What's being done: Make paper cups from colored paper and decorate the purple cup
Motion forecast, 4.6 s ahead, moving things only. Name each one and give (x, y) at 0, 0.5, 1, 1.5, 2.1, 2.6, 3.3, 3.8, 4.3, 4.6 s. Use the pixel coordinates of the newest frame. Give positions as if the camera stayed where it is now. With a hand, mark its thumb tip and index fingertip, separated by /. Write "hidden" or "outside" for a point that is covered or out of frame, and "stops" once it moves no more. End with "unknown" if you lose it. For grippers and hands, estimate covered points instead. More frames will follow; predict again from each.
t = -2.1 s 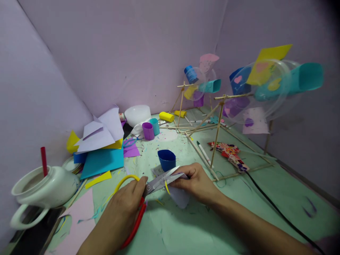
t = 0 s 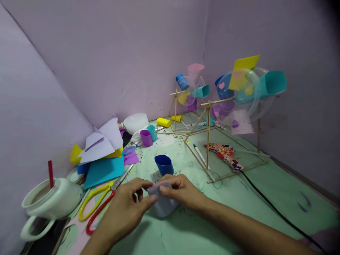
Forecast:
light purple paper cup: (163, 199) (170, 209) (157, 177) (157, 176) (153, 175) (155, 173) (152, 176) (154, 186) (154, 190) (158, 199)
left hand: (150, 192)/(151, 190) (160, 188)/(150, 203) (151, 183)/(152, 190) (160, 191)/(161, 191) (159, 189)/(162, 190) (160, 190)/(160, 195) (156, 182)/(154, 184) (139, 177)/(135, 167) (146, 194)/(153, 197) (146, 206)/(158, 209)
right hand: (159, 189)/(154, 194) (163, 178)/(164, 194) (162, 187)/(161, 190) (160, 191)/(162, 192) (160, 189)/(162, 187) (160, 190)/(163, 187) (158, 190)/(157, 185) (162, 188)/(161, 185) (159, 212)/(154, 185) (162, 226)/(148, 182)

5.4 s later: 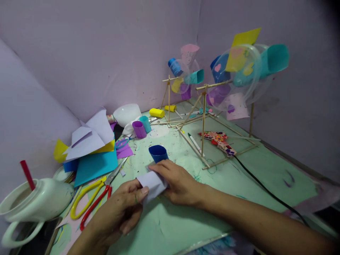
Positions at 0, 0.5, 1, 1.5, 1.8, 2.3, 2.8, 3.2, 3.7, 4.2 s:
light purple paper cup: (152, 185) (146, 177) (141, 174) (147, 175) (146, 177) (152, 177) (157, 189) (154, 188) (138, 167) (134, 159)
left hand: (154, 190)/(151, 194) (142, 180)/(133, 190) (131, 177)/(125, 189) (141, 181)/(142, 186) (139, 182)/(137, 190) (123, 178)/(117, 168) (158, 191)/(157, 169) (155, 185)/(156, 169) (150, 174)/(145, 167) (144, 163)/(137, 157)
right hand: (162, 190)/(148, 171) (156, 186)/(154, 153) (161, 170)/(157, 166) (158, 168)/(158, 170) (160, 170)/(163, 170) (162, 165)/(165, 165) (156, 174)/(153, 174) (162, 191)/(149, 167) (167, 159)/(165, 140) (161, 166)/(154, 145)

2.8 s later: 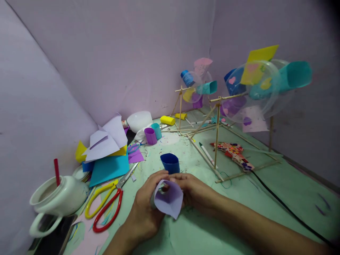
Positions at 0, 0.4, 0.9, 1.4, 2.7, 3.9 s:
light purple paper cup: (168, 198) (166, 196) (150, 173) (146, 164) (153, 158) (167, 173)
dark blue paper cup: (171, 163) (171, 163) (171, 163) (169, 163) (170, 153) (173, 149)
left hand: (170, 200)/(169, 177) (167, 193)/(168, 177) (162, 181)/(157, 173) (156, 169)/(149, 162) (162, 168)/(156, 161) (171, 182)/(169, 179)
right hand: (168, 181)/(165, 181) (174, 200)/(162, 174) (179, 167)/(177, 148) (172, 174)/(165, 152) (169, 164)/(171, 152) (166, 177)/(165, 173)

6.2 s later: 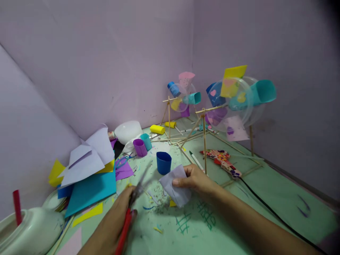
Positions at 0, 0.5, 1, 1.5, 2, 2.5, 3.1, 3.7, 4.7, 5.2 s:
scissors with red and yellow handles: hidden (141, 204) (143, 208) (142, 208) (141, 210) (141, 211) (145, 210) (145, 212) (107, 196) (102, 206)
light purple paper cup: (176, 186) (175, 190) (173, 192) (173, 192) (175, 193) (175, 195) (169, 204) (169, 206) (166, 204) (163, 219)
right hand: (172, 186)/(170, 181) (170, 191)/(167, 187) (168, 198)/(164, 193) (169, 198)/(166, 193) (168, 198)/(167, 195) (168, 197)/(169, 196) (165, 210)/(159, 209) (164, 212)/(164, 211) (162, 196)/(159, 194) (157, 210)/(156, 206)

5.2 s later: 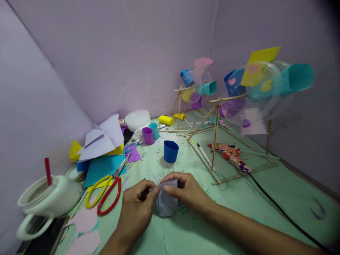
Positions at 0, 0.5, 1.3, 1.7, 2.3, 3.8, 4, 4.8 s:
light purple paper cup: (167, 198) (161, 189) (161, 189) (161, 186) (158, 185) (157, 189) (157, 195) (163, 173)
left hand: (160, 188)/(159, 197) (158, 187)/(157, 191) (150, 187)/(153, 181) (149, 191)/(150, 195) (162, 193)/(149, 210) (131, 202)/(151, 192) (137, 205)/(158, 181) (153, 190)/(150, 173)
right hand: (162, 190)/(161, 186) (165, 194)/(161, 170) (166, 199)/(157, 173) (171, 194)/(159, 170) (171, 186)/(156, 170) (166, 202)/(153, 176) (166, 210)/(153, 177) (160, 197)/(155, 172)

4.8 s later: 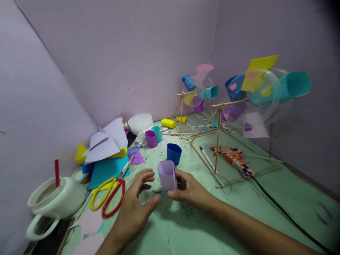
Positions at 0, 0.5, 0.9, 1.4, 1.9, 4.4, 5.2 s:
light purple paper cup: (167, 176) (153, 182) (164, 195) (165, 187) (154, 156) (154, 167) (169, 174)
left hand: (158, 192)/(154, 175) (155, 183)/(158, 175) (161, 195)/(169, 190) (168, 199)/(169, 177) (163, 163)/(156, 155) (158, 176)/(159, 169) (176, 187)/(174, 179)
right hand: (165, 199)/(159, 175) (168, 189)/(164, 173) (177, 187)/(170, 161) (179, 177)/(175, 152) (176, 167)/(170, 142) (168, 177)/(167, 153) (168, 178)/(165, 168)

